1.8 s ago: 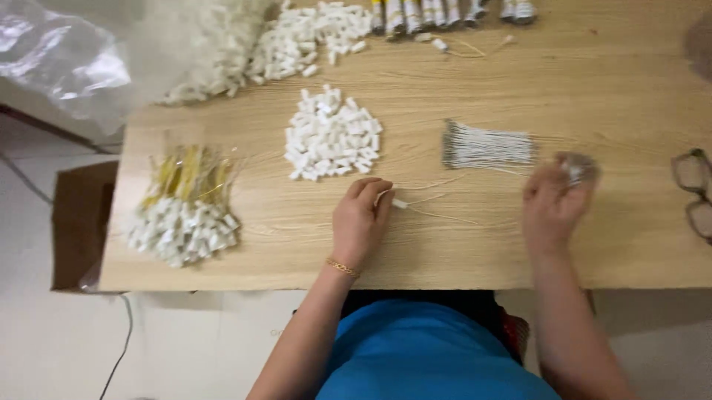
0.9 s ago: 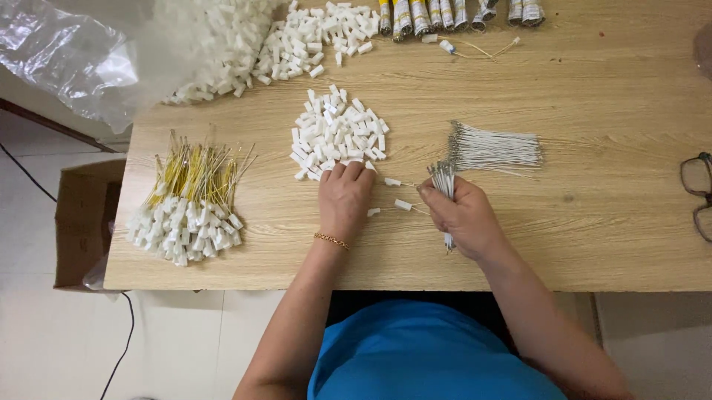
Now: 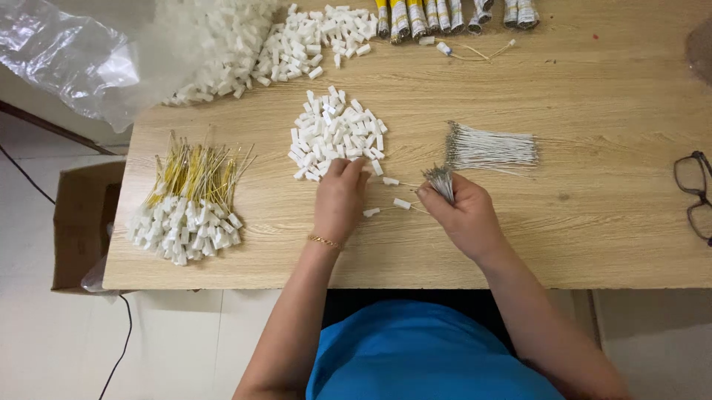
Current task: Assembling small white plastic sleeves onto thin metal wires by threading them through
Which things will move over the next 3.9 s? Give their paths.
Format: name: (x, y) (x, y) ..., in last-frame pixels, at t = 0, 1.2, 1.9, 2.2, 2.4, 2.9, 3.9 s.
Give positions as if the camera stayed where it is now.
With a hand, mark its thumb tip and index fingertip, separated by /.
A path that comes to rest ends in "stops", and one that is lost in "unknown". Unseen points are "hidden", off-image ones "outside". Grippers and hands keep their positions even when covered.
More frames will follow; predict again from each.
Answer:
bundle of thin white wires: (442, 184) (428, 186) (423, 186) (423, 190) (422, 192) (524, 144) (444, 175)
small white plastic sleeve: hidden (395, 185) (399, 188) (400, 190) (401, 196) stops
left hand: (365, 173)/(366, 163) (379, 176)/(385, 173) (385, 180)/(389, 182) (391, 182)/(394, 188) (393, 186)/(395, 191) (396, 193)/(393, 187) (352, 156)/(354, 155)
right hand: (423, 191)/(427, 196) (411, 188)/(419, 195) (408, 190)/(417, 197) (411, 192)/(418, 198) (409, 197)/(420, 205) (499, 143)/(490, 150) (425, 182)/(427, 181)

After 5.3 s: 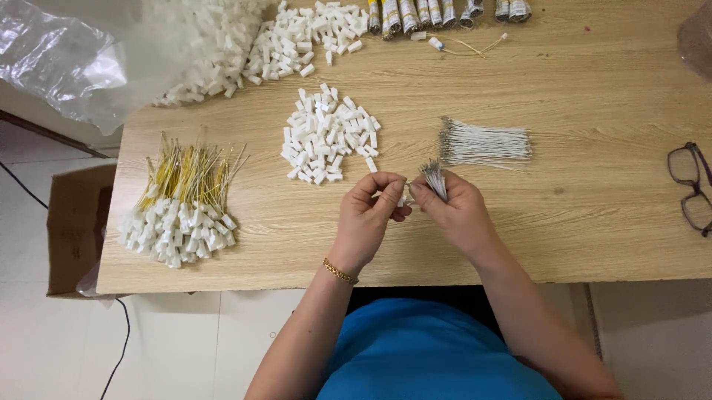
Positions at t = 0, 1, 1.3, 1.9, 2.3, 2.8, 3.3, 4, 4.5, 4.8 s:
bundle of thin white wires: (435, 181) (445, 183) (431, 193) (422, 196) (416, 202) (419, 191) (497, 151) (438, 178) (429, 182) (428, 184)
left hand: (398, 183)/(402, 181) (390, 179)/(397, 171) (382, 177)/(388, 178) (383, 179)/(385, 187) (383, 180)/(383, 190) (397, 181)/(388, 184) (392, 183)/(376, 178) (376, 170)/(383, 155) (400, 188)/(402, 186) (402, 188)/(404, 185)
right hand: (413, 186)/(416, 187) (419, 188)/(424, 184) (413, 195)/(424, 197) (404, 199)/(411, 194) (411, 208)/(413, 196) (418, 192)/(416, 193) (484, 152)/(472, 158) (423, 182)/(421, 191) (418, 184)/(416, 196) (413, 189)/(419, 194)

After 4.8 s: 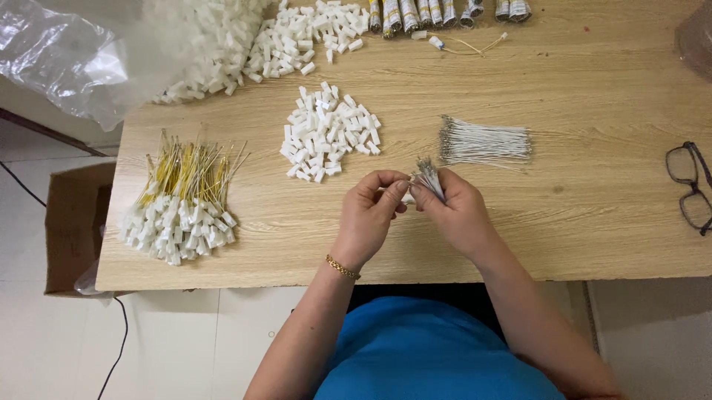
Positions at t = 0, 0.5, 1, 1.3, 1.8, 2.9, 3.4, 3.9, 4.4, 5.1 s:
bundle of thin white wires: (429, 180) (436, 181) (438, 183) (435, 188) (431, 188) (424, 192) (414, 193) (507, 153) (449, 180) (443, 187)
small white plastic sleeve: (405, 184) (406, 183) (407, 184) (394, 184) (398, 184) (400, 187) (400, 191) (390, 190) stops
left hand: (403, 184)/(405, 181) (402, 182)/(406, 180) (403, 182)/(406, 182) (385, 177)/(390, 169) (387, 181)/(387, 172) (394, 187)/(392, 177) (396, 190)/(394, 182) (379, 186)/(381, 174) (328, 179)/(327, 170) (359, 184)/(359, 177)
right hand: (414, 185)/(420, 191) (415, 180)/(420, 190) (417, 185)/(421, 183) (418, 186)/(421, 191) (414, 187)/(420, 197) (418, 194)/(420, 193) (415, 199)/(418, 195) (490, 152)/(483, 155) (426, 183)/(429, 183) (422, 188)/(422, 196)

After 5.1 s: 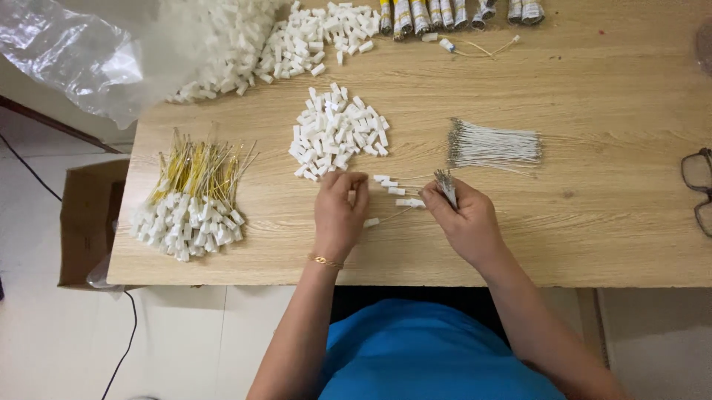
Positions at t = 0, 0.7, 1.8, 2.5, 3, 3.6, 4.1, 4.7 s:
bundle of thin white wires: (447, 189) (445, 189) (426, 193) (468, 170) (499, 154) (447, 175) (439, 181) (439, 185)
small white plastic sleeve: hidden hidden hidden hidden hidden (378, 164) (410, 184) (406, 185)
left hand: (364, 184)/(364, 177) (393, 191)/(399, 183) (398, 197)/(400, 189) (407, 185)/(408, 179) (346, 165)/(341, 152) (375, 167)/(380, 154) (407, 185)/(411, 178) (395, 175)/(415, 175)
right hand: (427, 190)/(426, 197) (428, 193)/(431, 204) (417, 196)/(418, 201) (449, 172)/(448, 187) (485, 157)/(475, 165) (430, 177)/(431, 193) (423, 181)/(425, 198) (420, 185)/(422, 195)

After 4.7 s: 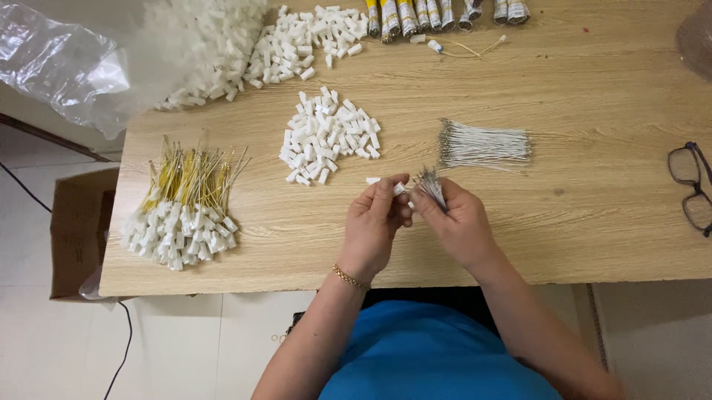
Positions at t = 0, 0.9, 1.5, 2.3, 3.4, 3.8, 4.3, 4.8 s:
small white plastic sleeve: hidden hidden hidden hidden hidden (350, 204) (362, 208) (372, 200)
left hand: (387, 180)/(407, 179) (381, 180)/(387, 178) (391, 184)/(390, 182) (370, 168)/(360, 160) (360, 175)/(355, 173) (344, 200)/(344, 185) (366, 214)/(364, 197) (377, 204)/(379, 192)
right hand: (413, 189)/(415, 199) (417, 200)/(426, 203) (417, 191)/(422, 199) (426, 185)/(433, 195) (421, 188)/(423, 189) (422, 187)/(418, 190) (418, 191)/(415, 197) (413, 198)/(411, 200)

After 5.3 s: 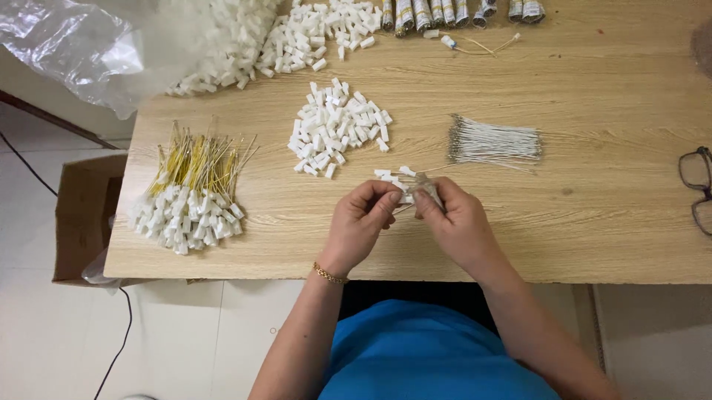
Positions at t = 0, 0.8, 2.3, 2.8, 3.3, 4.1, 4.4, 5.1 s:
bundle of thin white wires: (427, 191) (436, 195) (421, 193) (453, 176) (450, 177) (429, 191) (435, 188) (429, 196)
small white plastic sleeve: (397, 194) (395, 196) (402, 193) (397, 188) (389, 213) hidden hidden hidden
left hand: (396, 195)/(398, 194) (386, 190)/(392, 188) (392, 187)/(398, 187) (396, 187)/(396, 185) (336, 171)/(332, 166) (402, 191)/(404, 190) (401, 189)/(404, 190) (379, 178)/(387, 182)
right hand: (418, 193)/(416, 199) (419, 203)/(423, 201) (413, 199)/(420, 201) (445, 179)/(437, 177) (440, 175)/(436, 189) (417, 192)/(417, 200) (413, 191)/(417, 192) (414, 205)/(421, 203)

